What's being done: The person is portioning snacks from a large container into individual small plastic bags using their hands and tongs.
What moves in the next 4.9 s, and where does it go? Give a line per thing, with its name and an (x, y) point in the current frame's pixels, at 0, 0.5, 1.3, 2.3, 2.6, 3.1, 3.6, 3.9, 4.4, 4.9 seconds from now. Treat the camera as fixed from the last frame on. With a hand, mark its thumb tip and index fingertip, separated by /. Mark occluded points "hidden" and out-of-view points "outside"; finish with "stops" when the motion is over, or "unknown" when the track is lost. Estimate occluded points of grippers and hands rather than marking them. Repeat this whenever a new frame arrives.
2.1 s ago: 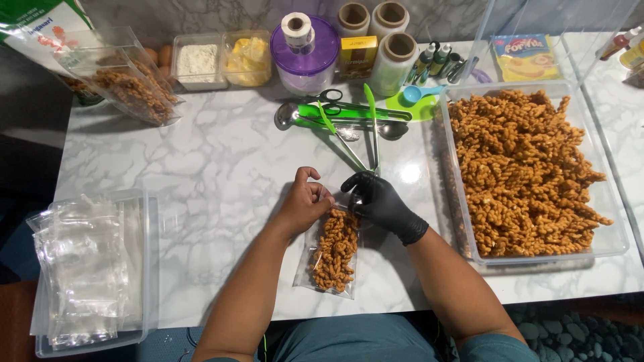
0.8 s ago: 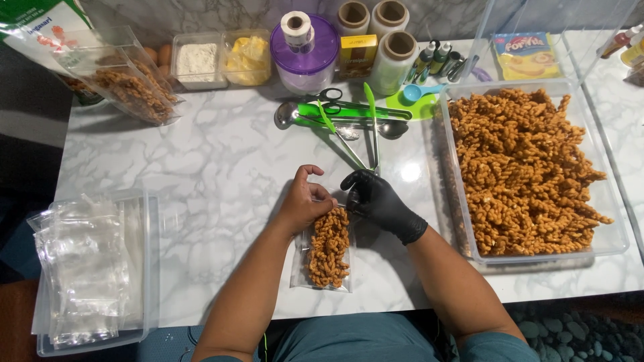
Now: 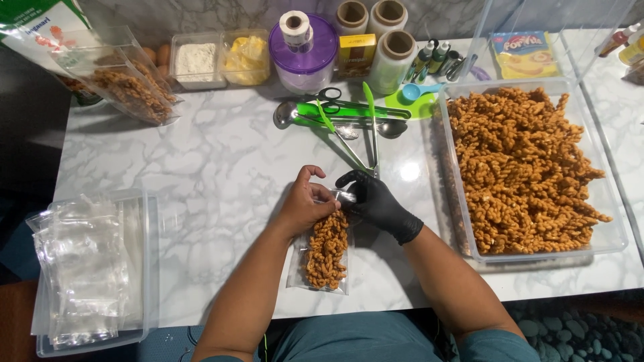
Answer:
clear plastic bag of twisted snacks: (325, 246) (322, 242) (324, 244) (326, 246) (326, 245) (332, 239) (334, 246) (334, 246) (331, 230) (342, 203)
left hand: (337, 205)/(320, 176) (333, 202)/(314, 173) (335, 203)/(317, 175) (334, 203)/(320, 173) (333, 202)/(321, 174) (326, 192)/(310, 169) (337, 206)/(323, 175) (338, 204)/(324, 172) (325, 180)/(307, 163) (317, 173)/(318, 192)
right hand: (339, 208)/(336, 185) (340, 206)/(340, 180) (340, 207)/(337, 182) (345, 210)/(341, 191) (346, 209)/(340, 188) (345, 201)/(344, 177) (343, 206)/(342, 182) (343, 203)/(344, 181) (348, 188)/(351, 168) (371, 167)/(377, 151)

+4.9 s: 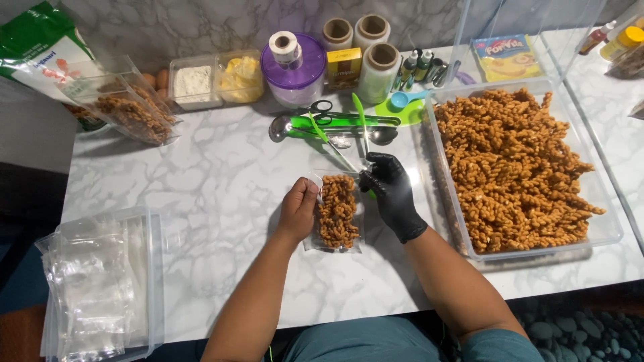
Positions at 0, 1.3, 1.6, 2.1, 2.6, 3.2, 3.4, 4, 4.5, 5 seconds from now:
clear plastic bag of twisted snacks: (336, 210) (322, 198) (316, 193) (324, 172) (334, 158) (330, 156) (331, 157) (317, 196) (321, 197) (312, 211)
left hand: (310, 182)/(313, 200) (287, 178)/(294, 196) (280, 177)/(288, 194) (299, 181)/(307, 190) (295, 182)/(303, 184) (297, 179)/(303, 183) (298, 178)/(302, 179) (289, 178)/(294, 184) (295, 176)/(303, 182) (308, 185)/(315, 193)
right hand: (362, 173)/(368, 158) (342, 187)/(346, 184) (340, 194)/(344, 192) (346, 192)/(352, 189) (352, 183)/(358, 177) (344, 193)/(352, 188) (343, 192)/(352, 194) (332, 208)/(337, 208) (328, 218)/(335, 215) (327, 201)/(324, 196)

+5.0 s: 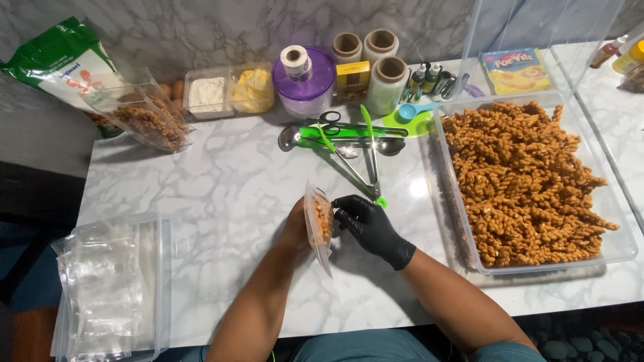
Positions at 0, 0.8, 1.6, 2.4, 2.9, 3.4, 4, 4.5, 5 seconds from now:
clear plastic bag of twisted snacks: (320, 221) (319, 215) (350, 247) (347, 251) (361, 227) (357, 230) (344, 247) (336, 250) (314, 241)
left hand: (316, 195)/(323, 203) (321, 209)/(321, 222) (334, 200)/(337, 213) (335, 202)/(338, 214) (335, 200)/(337, 213) (336, 202)/(339, 217) (333, 199)/(335, 210) (335, 202)/(336, 216) (327, 199)/(322, 207)
right hand: (335, 212)/(331, 207) (345, 206)/(342, 206) (347, 200)/(346, 198) (345, 205)/(344, 204) (338, 193)/(338, 198) (347, 202)/(347, 209) (346, 204)/(345, 208) (344, 200)/(348, 218) (347, 204)/(345, 216)

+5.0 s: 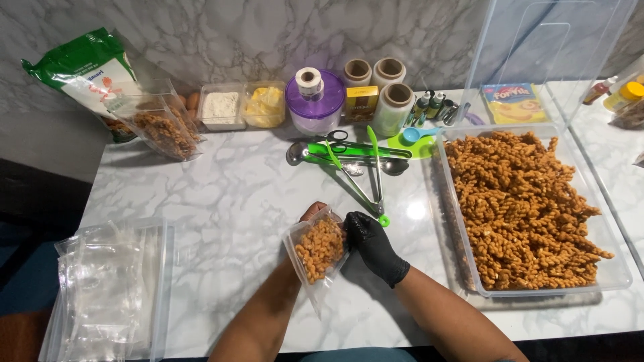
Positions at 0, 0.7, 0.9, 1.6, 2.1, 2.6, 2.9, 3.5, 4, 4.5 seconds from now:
clear plastic bag of twisted snacks: (318, 250) (289, 241) (295, 251) (335, 272) (354, 249) (355, 225) (355, 203) (326, 195) (346, 211) (344, 215)
left hand: (334, 209)/(329, 216) (301, 218)/(313, 205) (299, 202)/(313, 209) (314, 204)/(316, 228) (310, 214)/(327, 213) (322, 204)/(323, 211) (331, 206)/(327, 211) (301, 201)/(309, 218) (319, 208)/(321, 221) (313, 204)/(318, 219)
right hand: (351, 217)/(348, 228) (337, 219)/(334, 228) (338, 225)/(336, 229) (345, 219)/(346, 217) (351, 225)/(347, 215) (341, 210)/(329, 202) (349, 231)/(357, 237) (350, 224)/(337, 223) (362, 206)/(363, 208) (360, 206)/(363, 210)

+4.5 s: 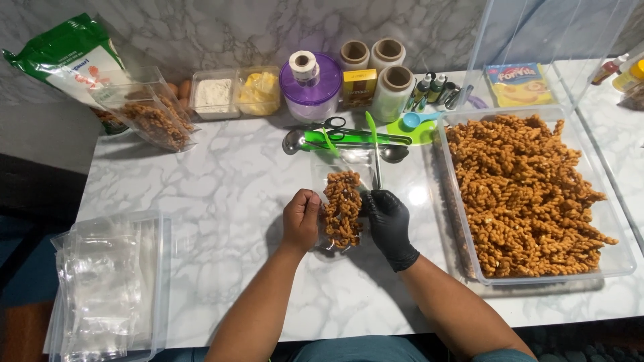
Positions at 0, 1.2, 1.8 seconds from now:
clear plastic bag of twisted snacks: (343, 205) (343, 220) (347, 227)

